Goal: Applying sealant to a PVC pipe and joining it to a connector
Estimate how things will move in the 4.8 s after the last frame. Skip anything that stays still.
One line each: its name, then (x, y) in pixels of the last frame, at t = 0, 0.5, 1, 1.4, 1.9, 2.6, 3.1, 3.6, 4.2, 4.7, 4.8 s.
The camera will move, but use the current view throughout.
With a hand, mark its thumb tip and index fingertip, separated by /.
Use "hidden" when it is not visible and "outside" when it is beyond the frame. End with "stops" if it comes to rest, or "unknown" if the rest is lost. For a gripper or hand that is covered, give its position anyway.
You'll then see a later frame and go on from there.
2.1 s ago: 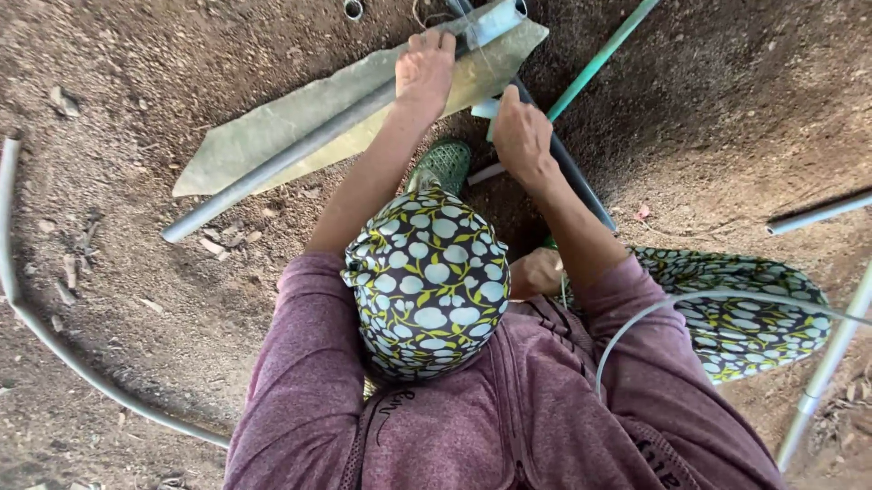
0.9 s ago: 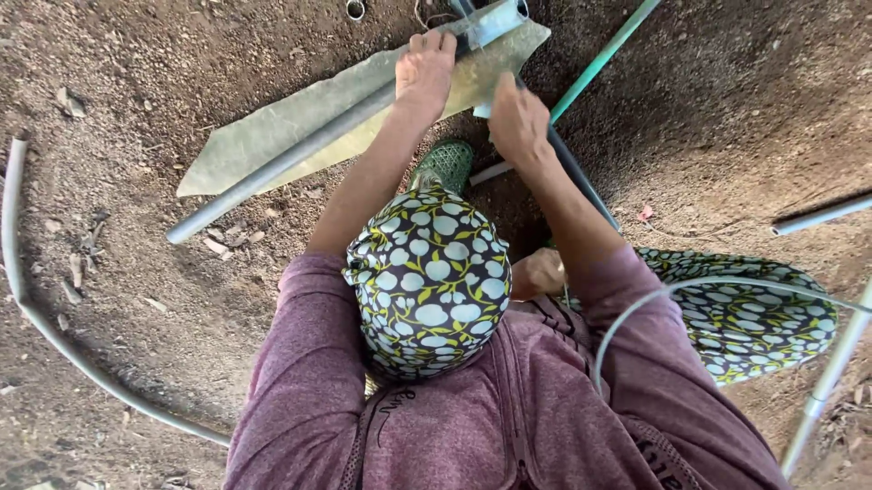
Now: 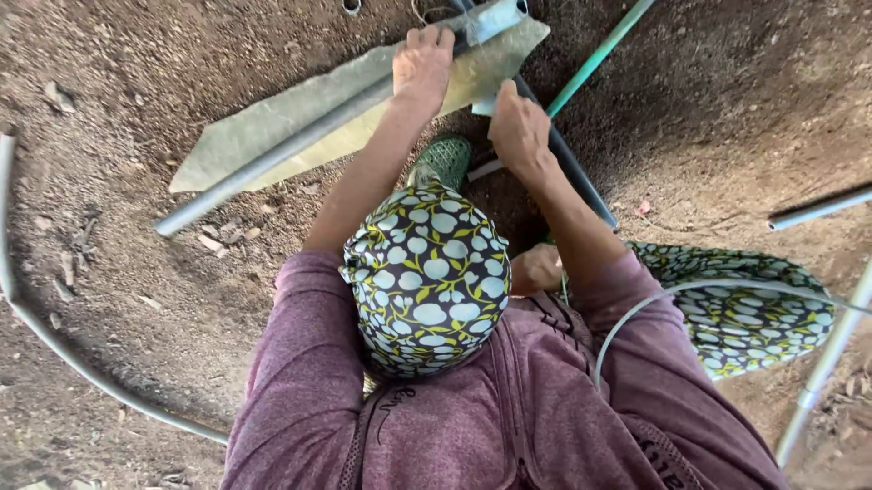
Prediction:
thin hacksaw blade: (486, 57) (492, 44) (483, 46) (485, 45) (477, 36) (480, 53) (479, 37) (472, 26) (478, 47) (479, 40) (472, 29)
right hand: (503, 97)/(505, 101) (504, 81)/(508, 90) (494, 86)/(499, 91) (496, 87)/(501, 90) (490, 72)/(491, 77) (492, 89)/(495, 90) (492, 86)/(494, 85) (487, 71)/(487, 73) (495, 88)/(496, 90) (493, 78)/(492, 84) (490, 73)/(490, 76)

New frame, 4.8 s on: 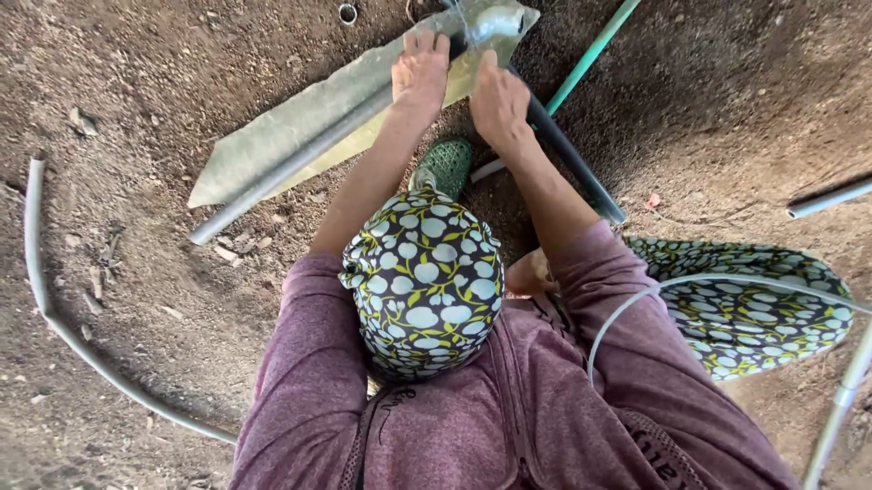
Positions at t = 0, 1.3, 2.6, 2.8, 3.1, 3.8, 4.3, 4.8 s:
thin hacksaw blade: (469, 33) (470, 36) (473, 49) (467, 33) (472, 47) (472, 51) (475, 46) (495, 44)
right hand: (489, 76)/(488, 79) (490, 83)/(490, 83) (493, 82)/(495, 84) (487, 73)/(490, 76) (491, 87)/(492, 88) (490, 90)/(492, 87) (489, 81)/(491, 85) (503, 83)/(508, 92)

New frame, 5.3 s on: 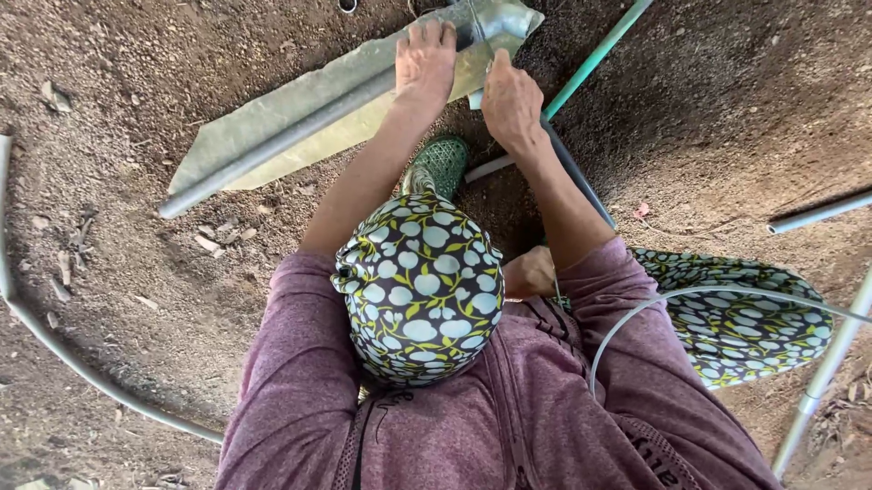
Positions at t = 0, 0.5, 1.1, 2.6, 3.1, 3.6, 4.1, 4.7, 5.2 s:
left hand: (435, 61)/(443, 24) (436, 62)/(441, 35) stops
right hand: (492, 68)/(497, 73) (496, 74)/(497, 78) (492, 68)/(495, 69) (499, 75)/(500, 76) (495, 71)/(495, 72) (498, 76)/(502, 74) (503, 85)/(509, 74) (503, 72)/(504, 70) (502, 71)/(505, 66)

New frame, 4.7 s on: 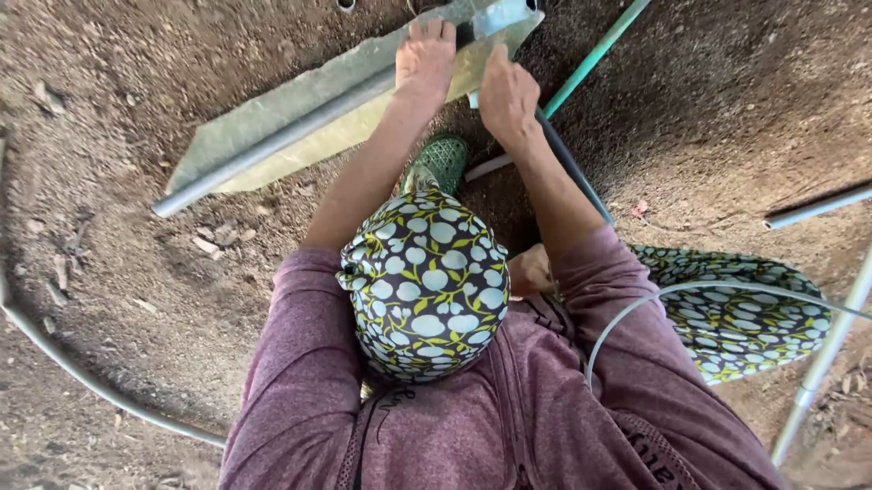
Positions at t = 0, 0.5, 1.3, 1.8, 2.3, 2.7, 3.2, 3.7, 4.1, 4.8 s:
thin hacksaw blade: (481, 27) (478, 25) (478, 29) (484, 36) (491, 59) (493, 57) (516, 39) (512, 51) (496, 46) (484, 47)
left hand: (428, 67)/(437, 33) (427, 64)/(434, 35) (429, 63)/(436, 33) (428, 62)/(434, 36) (433, 64)/(438, 38) (429, 64)/(437, 37) (434, 69)/(443, 39) (447, 64)/(449, 36) (439, 67)/(441, 41) (427, 68)/(437, 40)
right hand: (497, 72)/(498, 70) (496, 70)/(499, 65) (495, 69)/(497, 71) (502, 86)/(503, 86) (506, 100)/(509, 100) (510, 99)/(512, 103) (522, 76)/(524, 64) (524, 93)/(530, 103) (509, 85)/(518, 90) (500, 81)/(502, 87)

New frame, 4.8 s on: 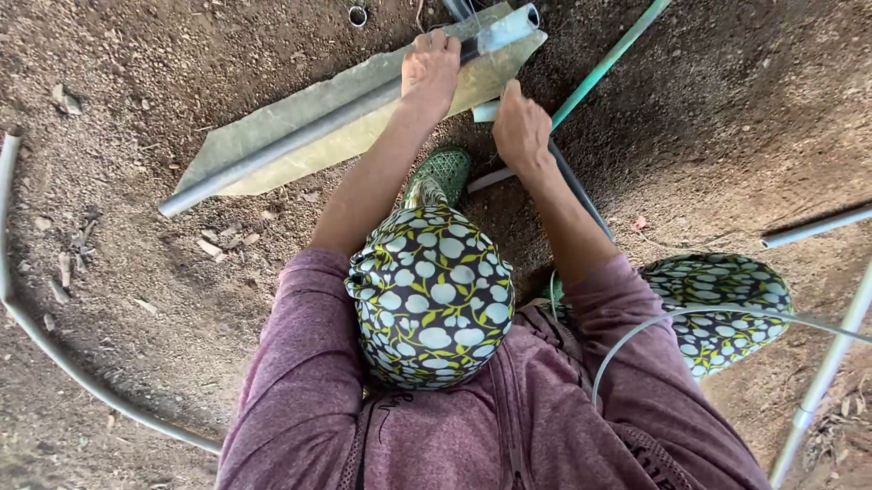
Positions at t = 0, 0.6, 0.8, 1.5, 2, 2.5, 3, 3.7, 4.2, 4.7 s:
thin hacksaw blade: (490, 56) (490, 30) (498, 56) (486, 26) (486, 36) (493, 54) (497, 60) (498, 38) (492, 52) (488, 39)
right hand: (506, 90)/(508, 95) (507, 78)/(511, 69) (512, 94)/(516, 91) (504, 71)/(506, 69) (506, 81)/(506, 76) (508, 93)/(510, 97) (512, 91)/(515, 96) (506, 74)/(510, 74) (507, 91)/(513, 98) (507, 82)/(508, 70)

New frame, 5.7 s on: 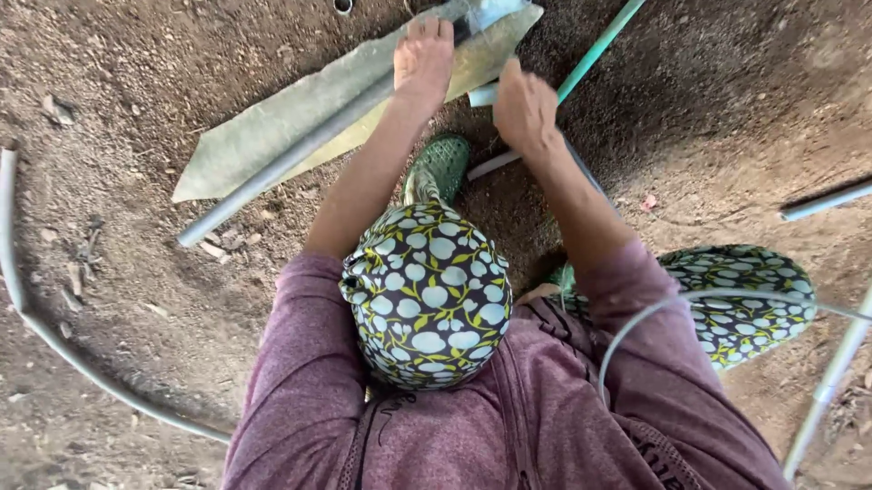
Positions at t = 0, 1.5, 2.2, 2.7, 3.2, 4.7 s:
thin hacksaw blade: (490, 35) (490, 37) (487, 36) (476, 18) (481, 14) (488, 39)
right hand: (505, 76)/(511, 71) (501, 77)/(508, 84) (501, 73)/(502, 78) (490, 51)/(490, 58) (497, 61)/(499, 56) (500, 75)/(501, 83)

